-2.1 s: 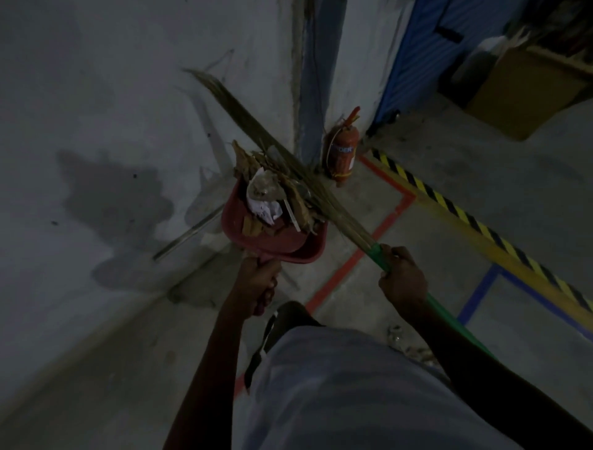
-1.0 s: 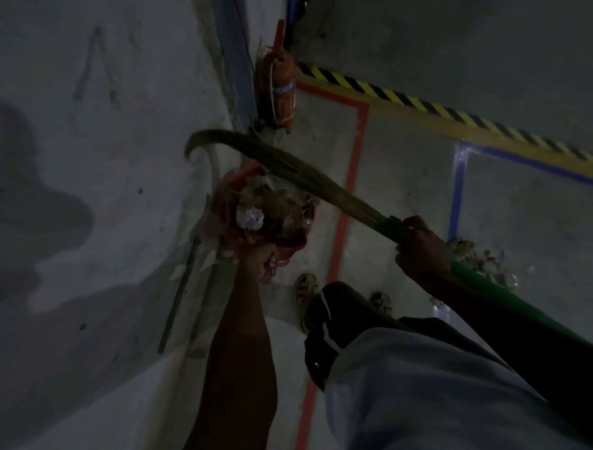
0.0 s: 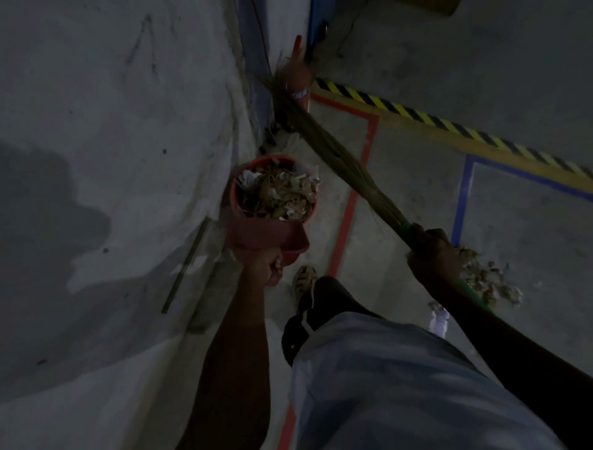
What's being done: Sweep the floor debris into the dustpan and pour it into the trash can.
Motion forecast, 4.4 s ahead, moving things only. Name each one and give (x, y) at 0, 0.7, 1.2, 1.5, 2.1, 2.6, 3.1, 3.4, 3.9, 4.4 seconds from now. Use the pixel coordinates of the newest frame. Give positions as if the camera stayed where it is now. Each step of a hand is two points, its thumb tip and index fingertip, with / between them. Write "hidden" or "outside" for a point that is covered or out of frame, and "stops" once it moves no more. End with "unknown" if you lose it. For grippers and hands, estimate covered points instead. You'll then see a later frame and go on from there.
pink plastic dustpan: (268, 239) (298, 360) (237, 379) (215, 384) (222, 349) (217, 344) (230, 346) (234, 356) (228, 385) (223, 385)
grass broom with green handle: (372, 192) (406, 322) (321, 338) (274, 332) (279, 319) (269, 301) (313, 319) (331, 338) (281, 351) (296, 343)
left hand: (279, 263)/(274, 260) (315, 400)/(316, 410) (263, 399)/(265, 418) (241, 403)/(244, 421) (242, 377)/(240, 387) (236, 370)/(236, 380) (248, 375)/(249, 382) (253, 387)/(251, 394) (249, 414)/(248, 425) (243, 413)/(242, 427)
right hand: (414, 255)/(417, 227) (441, 392)/(442, 363) (357, 379)/(354, 357) (300, 356)/(298, 337) (299, 343)/(296, 329) (278, 312)/(280, 305) (327, 349)/(330, 341) (348, 377)/(352, 362) (298, 369)/(300, 357) (312, 376)/(314, 362)

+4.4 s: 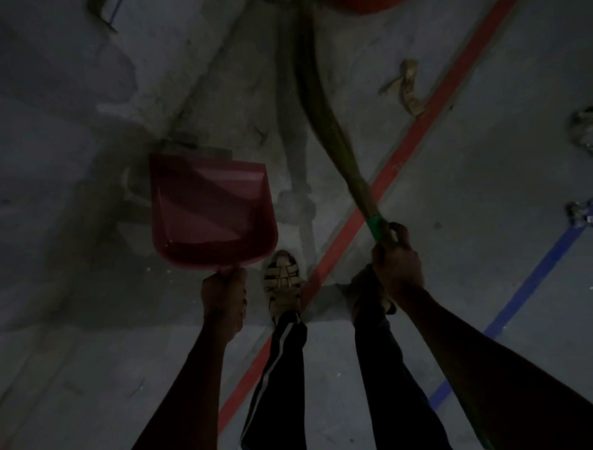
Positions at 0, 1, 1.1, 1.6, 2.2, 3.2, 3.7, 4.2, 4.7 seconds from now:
pink plastic dustpan: (212, 213) (484, 147) (515, 152) outside outside outside outside outside outside
grass broom with green handle: (359, 188) outside outside outside outside outside outside outside outside
pile of paper and plastic litter: (583, 130) outside outside outside outside outside outside outside outside
left hand: (242, 269)/(237, 289) (472, 204)/(457, 226) (503, 207)/(485, 221) (591, 195)/(570, 207) outside outside outside outside outside
right hand: (377, 248)/(383, 228) outside outside outside outside outside outside outside outside

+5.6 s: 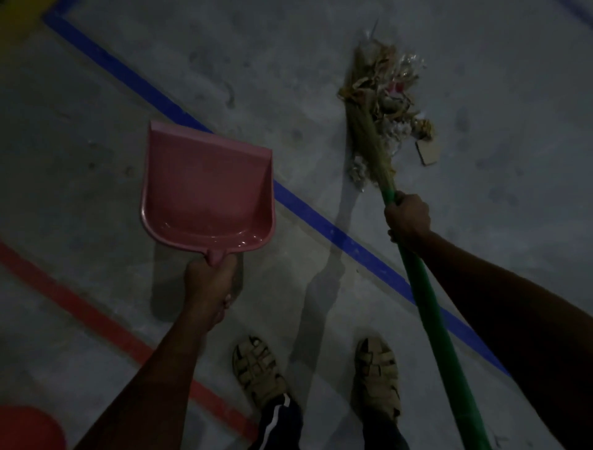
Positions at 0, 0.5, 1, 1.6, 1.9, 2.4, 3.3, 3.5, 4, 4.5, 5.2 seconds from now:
pink plastic dustpan: (209, 190) (292, 182) (356, 191) (357, 223) (358, 208) (359, 211) (365, 217) (367, 216) (369, 210) (407, 159) hidden
grass broom with green handle: (383, 174) (411, 187) (471, 147) (447, 162) (431, 191) (402, 233) (456, 230) (438, 234) (416, 240) (455, 210) outside
pile of paper and plastic litter: (389, 97) (397, 103) (386, 107) (368, 124) (358, 144) (326, 199) (334, 199) (336, 199) (339, 203) (347, 166) (295, 149)
left hand: (232, 250)/(231, 273) (300, 236)/(297, 247) (359, 238)/(361, 248) (357, 255)/(353, 264) (350, 239)/(341, 249) (345, 237)/(342, 240) (351, 247)/(349, 251) (352, 245)/(348, 249) (357, 245)/(355, 248) (388, 218)/(390, 226) unknown
right hand: (394, 210)/(393, 203) (428, 237)/(434, 224) (476, 197)/(489, 179) (459, 207)/(468, 186) (437, 232)/(445, 212) (427, 279)/(429, 256) (454, 270)/(465, 258) (444, 274)/(450, 260) (437, 288)/(438, 270) (492, 277)/(492, 249) outside

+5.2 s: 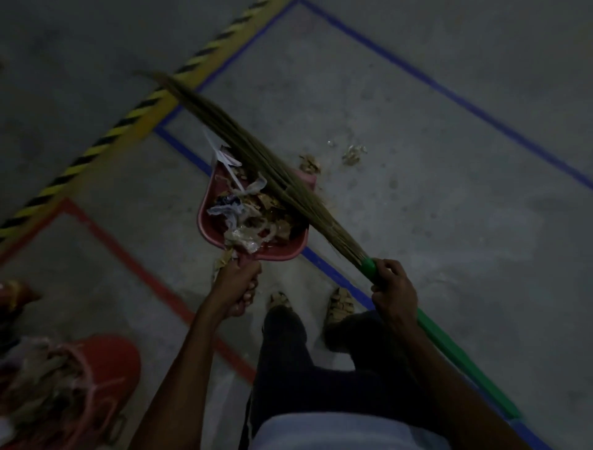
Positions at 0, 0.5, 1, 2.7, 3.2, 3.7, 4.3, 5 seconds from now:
pink plastic dustpan: (255, 208) (144, 269) outside hidden hidden outside (57, 435) (133, 314)
grass broom with green handle: (335, 234) (278, 237) (159, 285) outside outside outside (129, 286) (224, 263)
pile of paper and plastic litter: (250, 212) (187, 239) (100, 312) hidden (40, 396) stops
left hand: (257, 270)/(249, 276) (191, 349)/(180, 367) (96, 445)/outside unknown
right hand: (378, 292)/(373, 263) (348, 290)/(337, 256) (256, 303)/(224, 270) outside outside (21, 392)/outside (187, 305)/(181, 279) (258, 276)/(257, 261)

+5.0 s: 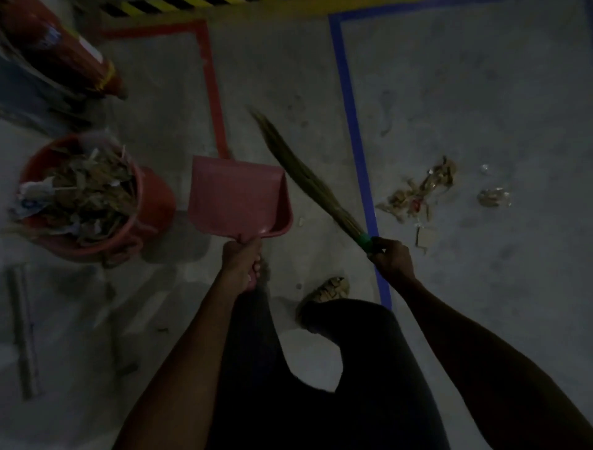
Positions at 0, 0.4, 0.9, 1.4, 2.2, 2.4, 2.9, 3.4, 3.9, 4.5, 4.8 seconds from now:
pink plastic dustpan: (239, 199) (278, 192) (308, 195) (373, 196) (419, 165) (425, 155) (458, 137) (455, 177) (471, 198) (439, 228) (402, 231)
grass broom with green handle: (341, 215) (339, 241) (357, 258) (422, 252) (458, 224) (475, 208) (509, 196) (485, 234) (522, 245) (482, 253) (474, 251)
brown paper scraps and clear wrapper: (420, 193) (420, 193) (420, 193) (431, 190) (450, 190) (432, 201) (432, 201) (424, 209) (417, 202) stops
left hand: (262, 238)/(258, 251) (286, 228)/(283, 232) (310, 226)/(310, 233) (365, 225)/(364, 232) (407, 195)/(406, 199) (411, 185)/(412, 188) (439, 164)/(438, 167) (443, 205)/(440, 208) (459, 227)/(458, 233) (431, 251)/(423, 253) (390, 247)/(388, 256)
right hand: (368, 256)/(373, 240) (359, 263)/(357, 257) (372, 283)/(371, 279) (423, 284)/(426, 282) (459, 250)/(459, 248) (470, 235)/(474, 232) (497, 225)/(508, 220) (487, 266)/(493, 258) (511, 278)/(524, 272) (481, 284)/(487, 278) (470, 282)/(478, 276)

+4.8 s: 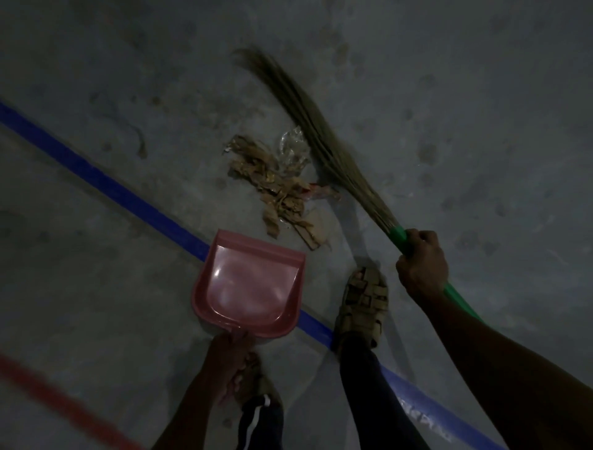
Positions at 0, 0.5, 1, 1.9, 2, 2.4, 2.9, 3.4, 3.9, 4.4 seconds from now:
pink plastic dustpan: (251, 285) (247, 273) (248, 260) (217, 273) (211, 281) (199, 296) (201, 266) (196, 254) (60, 233) hidden
grass broom with green handle: (375, 205) (363, 221) (329, 258) (316, 226) (306, 217) (288, 198) (292, 215) (284, 238) (250, 211) hidden
brown paper scraps and clear wrapper: (280, 184) (280, 184) (246, 214) (236, 251) (230, 259) (218, 265) (218, 239) (214, 236) (154, 201) outside
left hand: (250, 330)/(252, 354) (239, 316)/(230, 331) (237, 284)/(226, 300) (221, 323)/(218, 334) (217, 330)/(215, 345) (211, 338)/(210, 353) (205, 306)/(202, 320) (202, 298)/(196, 312) (90, 323)/(79, 352) unknown
right hand: (403, 259)/(409, 235) (387, 270)/(391, 249) (359, 300)/(361, 281) (347, 277)/(346, 253) (339, 265)/(338, 242) (320, 239)/(316, 216) (327, 252)/(323, 234) (316, 266)/(316, 250) (321, 274)/(306, 242) unknown

